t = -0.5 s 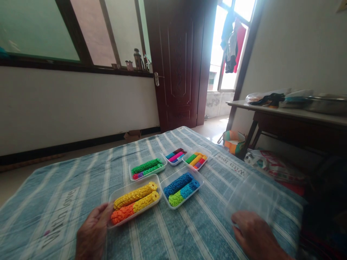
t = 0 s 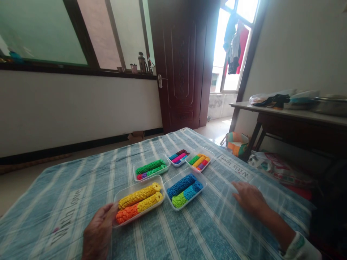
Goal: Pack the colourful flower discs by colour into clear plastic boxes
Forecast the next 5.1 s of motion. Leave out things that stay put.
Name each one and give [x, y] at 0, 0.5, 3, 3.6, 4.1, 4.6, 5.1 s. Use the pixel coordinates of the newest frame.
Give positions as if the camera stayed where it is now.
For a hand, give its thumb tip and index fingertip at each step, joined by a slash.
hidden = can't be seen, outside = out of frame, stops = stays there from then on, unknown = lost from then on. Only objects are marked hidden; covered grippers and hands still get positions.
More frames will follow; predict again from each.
small clear plastic lid: [230, 200] [229, 194] [198, 160] stops
clear rectangular plastic lid: hidden hidden hidden [237, 214] [224, 211] [194, 192] [192, 195]
clear box of blue and lime discs: [184, 190] [184, 190] [186, 195] [188, 193] [187, 195] [189, 200] [189, 200]
left hand: [118, 204]/[116, 204] [116, 204]/[115, 205] [182, 218]/[190, 213] [187, 218]/[192, 211] [186, 219]/[192, 212] [185, 225]/[192, 220] [177, 232]/[176, 221]
right hand: [236, 193]/[232, 187] [236, 185]/[234, 189] [202, 147]/[201, 147] [233, 197]/[232, 193] [227, 183]/[230, 183] [206, 168]/[210, 168] [205, 175]/[209, 176]

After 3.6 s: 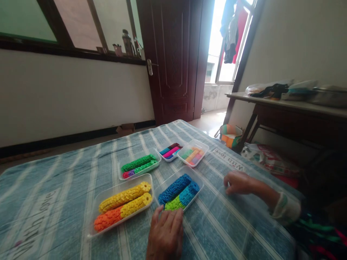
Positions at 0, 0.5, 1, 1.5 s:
clear rectangular plastic lid: [230, 209] [219, 209] [186, 190] [184, 195]
clear box of blue and lime discs: [179, 194] [179, 196] [180, 203] [180, 203]
left hand: [178, 221]/[184, 212] [177, 221]/[184, 213] [177, 228]/[184, 222] [166, 238]/[166, 226]
right hand: [227, 192]/[226, 188] [222, 180]/[225, 179] [199, 164]/[203, 164] [199, 171]/[203, 172]

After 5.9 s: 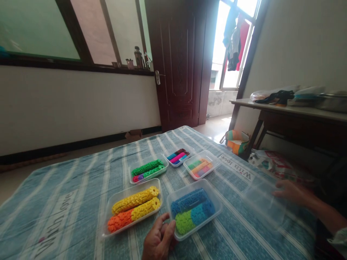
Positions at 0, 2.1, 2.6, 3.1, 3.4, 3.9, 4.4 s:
clear rectangular plastic lid: hidden [253, 185] [244, 189] [223, 187] [175, 235] [136, 223] [131, 221]

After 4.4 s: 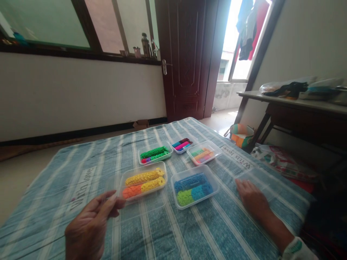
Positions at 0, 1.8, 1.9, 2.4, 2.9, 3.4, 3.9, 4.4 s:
clear rectangular plastic lid: [140, 191] [134, 181] [139, 180] [142, 181] [143, 181] [145, 181] [145, 178] [142, 180]
clear rectangular plastic lid: hidden hidden hidden hidden hidden hidden [231, 183] [228, 176]
left hand: [118, 195]/[115, 193] [117, 188]/[114, 183] [117, 187]/[113, 182] [122, 184]/[118, 181] [121, 182]/[122, 192] [122, 186]/[121, 196] [127, 181]/[120, 193] [204, 213]/[197, 205]
right hand: [243, 189]/[236, 181] [226, 186]/[225, 182] [227, 187]/[226, 182] [227, 190]/[227, 184] [227, 189]/[227, 184] [227, 188]/[226, 183] [226, 186]/[225, 182] [234, 172]/[234, 167]

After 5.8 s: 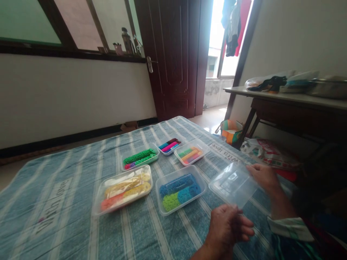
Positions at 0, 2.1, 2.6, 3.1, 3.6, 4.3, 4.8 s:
clear rectangular plastic lid: [234, 185] [148, 136] [117, 160] [129, 159] [131, 161] [131, 161] [130, 156]
left hand: [238, 202]/[241, 212] [117, 161]/[111, 167] [109, 152]/[107, 150] [114, 150]/[116, 150] [120, 154]/[119, 154] [113, 159]/[116, 162] [163, 197]/[160, 206]
right hand: [248, 167]/[250, 174] [161, 131]/[161, 129] [114, 157]/[121, 152] [151, 152]/[151, 149] [153, 155]/[151, 153] [153, 150]/[152, 148] [196, 169]/[196, 166]

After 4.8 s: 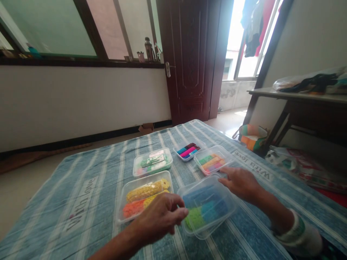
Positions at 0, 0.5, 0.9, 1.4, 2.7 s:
small clear plastic lid: [210, 209] [212, 205] [226, 177] [201, 144] [189, 147]
left hand: [189, 210]/[185, 220] [193, 212]/[190, 220] [203, 180]/[200, 185] [181, 162]/[176, 158] [179, 150]/[176, 151]
right hand: [221, 179]/[220, 175] [229, 181]/[224, 179] [239, 161]/[235, 152] [181, 174]/[173, 169] [203, 142]/[200, 142]

